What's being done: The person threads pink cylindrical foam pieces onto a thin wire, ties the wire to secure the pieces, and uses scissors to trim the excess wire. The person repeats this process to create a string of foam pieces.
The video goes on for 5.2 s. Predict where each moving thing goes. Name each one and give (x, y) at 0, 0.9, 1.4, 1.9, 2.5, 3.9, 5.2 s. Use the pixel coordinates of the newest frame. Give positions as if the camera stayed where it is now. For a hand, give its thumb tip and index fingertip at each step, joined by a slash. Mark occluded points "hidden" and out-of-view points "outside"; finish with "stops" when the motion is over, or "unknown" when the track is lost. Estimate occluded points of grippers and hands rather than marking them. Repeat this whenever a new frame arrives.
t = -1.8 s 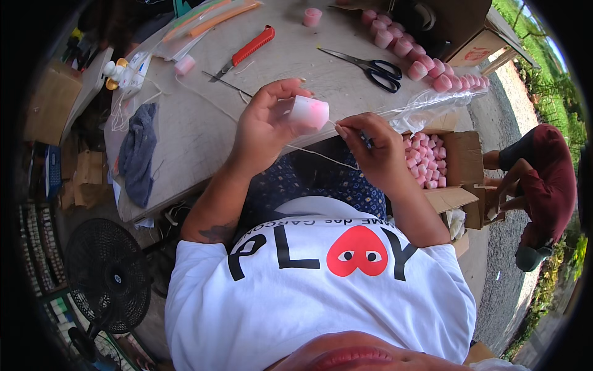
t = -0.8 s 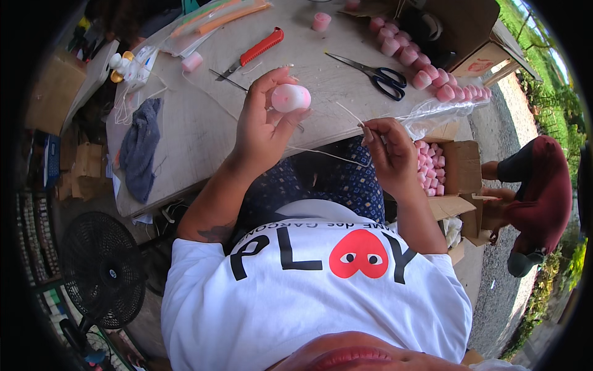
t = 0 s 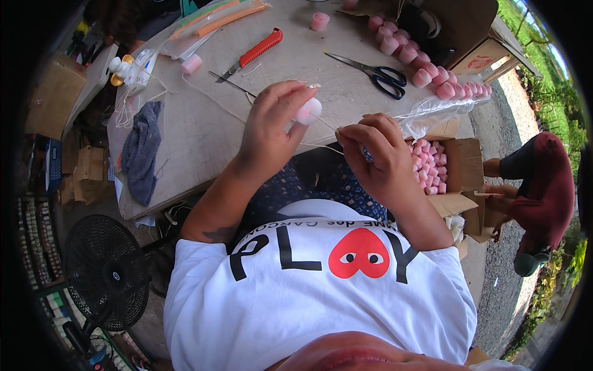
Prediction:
pink and white foam cylinder: (308, 110) (320, 113) (329, 128) (200, 114) (202, 79) stops
pink and white foam cylinder: (320, 21) (320, 21) (320, 21) (320, 21) (320, 21) (212, 104) (225, 106)
long thin metal rod: (241, 88) (241, 88) (241, 88) (241, 88) (241, 88) (241, 88) (301, 116)
thin white string: (329, 125) (335, 120) (207, 101) (79, 193) (359, 87) (288, 62) (288, 62)
left hand: (305, 117)/(315, 90) (322, 123)/(329, 100) (292, 140)/(312, 122) unknown
right hand: (344, 142)/(345, 133) (342, 130)/(343, 117) (331, 146)/(331, 110) (220, 108)/(204, 98) (364, 110)/(347, 110) (299, 164)/(293, 133) (367, 172)/(366, 177)

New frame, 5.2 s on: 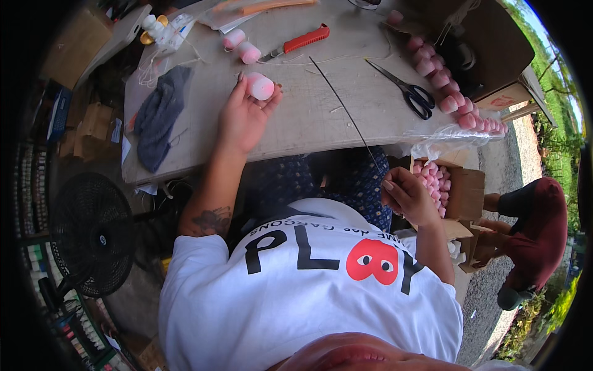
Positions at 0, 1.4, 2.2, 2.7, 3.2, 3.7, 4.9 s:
pink and white foam cylinder: (260, 87) (336, 127) (260, 92) (269, 86) (288, 85) stops
long thin metal rod: (347, 113) (307, 91) (346, 83) stops
thin white string: (338, 60) (338, 60) (389, 43) (381, 28) (313, 105) (288, 132) (321, 106)
left hand: (239, 75)/(259, 78) (339, 128)/(351, 119) (248, 86)/(259, 75) (256, 78)/(276, 76) (270, 74)/(296, 74) (269, 75)/(299, 74) (271, 75)/(291, 72)
right hand: (385, 181)/(382, 186) (363, 164)/(359, 164) (385, 59)/(392, 57) (376, 38)/(373, 29) (336, 117)/(339, 107) (319, 137)/(317, 131) (330, 138)/(331, 124)

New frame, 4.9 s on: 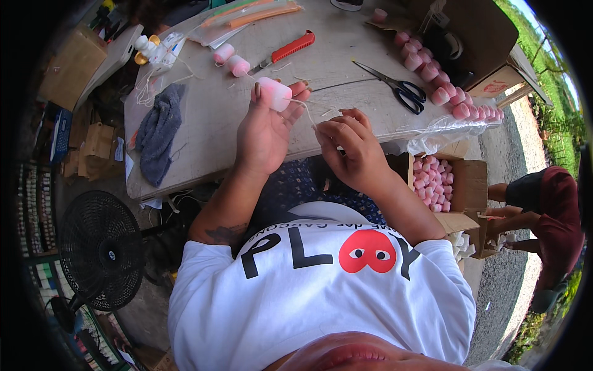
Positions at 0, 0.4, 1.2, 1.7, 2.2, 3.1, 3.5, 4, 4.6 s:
pink and white foam cylinder: (274, 94) (282, 94) (301, 97) (305, 97) (306, 98) (311, 100) (314, 103) (292, 92) (275, 91)
thin white string: (309, 111) (308, 109) (325, 109) (326, 112) (326, 114) (328, 114) (330, 115) (325, 109) (385, 92)
left hand: (259, 86)/(279, 82) (267, 85)/(287, 81) (295, 94)/(305, 79) (300, 95)/(309, 79) (300, 96)/(311, 81) (303, 95)/(316, 81) (308, 101)/(319, 85) (279, 83)/(302, 80) (249, 81)/(288, 87)
right hand: (322, 141)/(320, 128) (321, 129)/(319, 114) (331, 125)/(336, 118) (335, 127)/(337, 118) (334, 130)/(336, 121) (333, 124)/(333, 116) (334, 125)/(331, 119) (343, 120)/(339, 118) (383, 88)/(386, 84)

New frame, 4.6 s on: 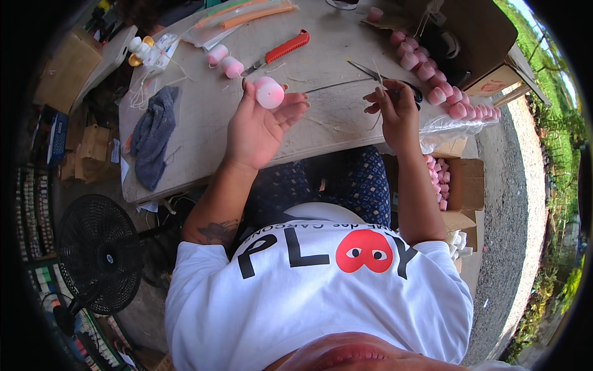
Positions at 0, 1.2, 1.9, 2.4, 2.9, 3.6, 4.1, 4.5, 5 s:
pink and white foam cylinder: (269, 93) (241, 92) (247, 90) (295, 96) (264, 81) (245, 80) (284, 94) (296, 92) (295, 94)
long thin metal rod: (324, 87) (335, 18) (309, 116) (313, 114) (301, 98) (339, 44) (340, 56) stops
thin white string: (381, 93) (339, 133) (339, 133) (339, 133) (339, 133) (339, 133) (356, 135) (333, 115) (319, 121)
left hand: (242, 83)/(282, 89) (222, 87)/(247, 81) (227, 82)/(254, 73) (279, 74)/(300, 79) (271, 69)/(292, 71) (217, 64)/(256, 60) (269, 75)/(295, 83) (273, 73)/(312, 84) (268, 73)/(312, 84)
right hand: (379, 89)/(381, 84) (369, 49)/(367, 42) (380, 155)/(371, 141) (351, 155)/(349, 143) (364, 138)/(351, 144) (364, 73)/(360, 71) (371, 102)/(379, 102) (340, 133)/(345, 126) (328, 140)/(335, 133)

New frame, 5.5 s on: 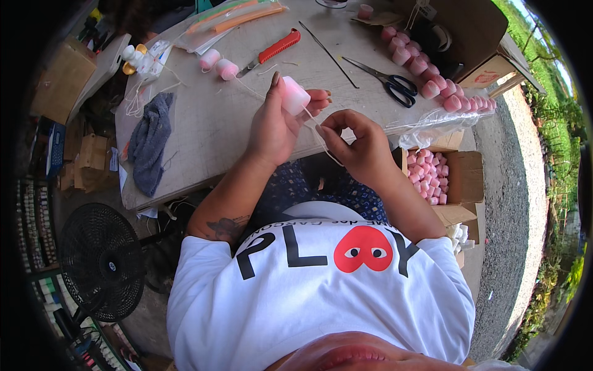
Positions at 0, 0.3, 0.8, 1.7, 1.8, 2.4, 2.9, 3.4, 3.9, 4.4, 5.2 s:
pink and white foam cylinder: (293, 96) (308, 103) (309, 102) (313, 102) (313, 102) (313, 102) (317, 103) (321, 107) (348, 116) (274, 65) (279, 58)
thin white string: (314, 122) (322, 115) (327, 112) (329, 112) (328, 113) (333, 106) (357, 130) (341, 122) (369, 105) (426, 111) (391, 134)
left hand: (270, 75)/(308, 85) (286, 84)/(323, 92) (291, 84)/(312, 89) (291, 88)/(313, 87) (292, 90)/(314, 88) (290, 87)/(317, 88) (297, 95)/(322, 91) (332, 115)/(324, 91) (351, 130)/(352, 98) (266, 76)/(272, 50) (404, 60)/(412, 48)
right hand: (321, 134)/(325, 127) (322, 125)/(325, 114) (331, 121)/(333, 114) (332, 118)/(334, 116) (330, 119)/(332, 116) (330, 120)/(332, 114) (332, 121)/(333, 113) (336, 125)/(336, 116) (364, 112)/(366, 106) (495, 137)/(492, 118) (405, 133)/(398, 126)

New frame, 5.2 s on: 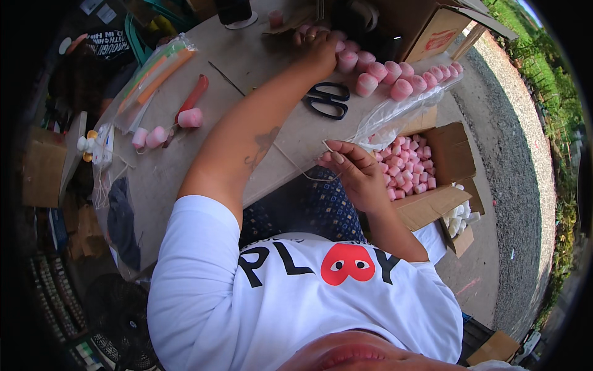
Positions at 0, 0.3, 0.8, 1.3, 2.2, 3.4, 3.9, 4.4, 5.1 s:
pink foam cylinder: (316, 34) (312, 33) (216, 143) (209, 158) (214, 154) (235, 157) (237, 156) (238, 159) (239, 154)
thin white string: (306, 174) (307, 164) (233, 161) (225, 176) (246, 162) (265, 162) (264, 164) (271, 169) (266, 171)
left hand: (334, 55)/(339, 37) (317, 35)/(310, 25) (189, 138)/(218, 130) (182, 153)/(212, 145) (196, 155)/(215, 141) (230, 164)/(227, 138) (232, 162)/(226, 135) (245, 170)/(225, 138) (248, 165)/(226, 135)
right hand: (338, 154)/(329, 148) (339, 152)/(335, 148) (243, 169)/(247, 164) (235, 184)/(237, 180) (256, 173)/(263, 169) (266, 176)/(271, 160) (267, 172)/(264, 167) (267, 174)/(267, 164) (265, 176)/(274, 140)

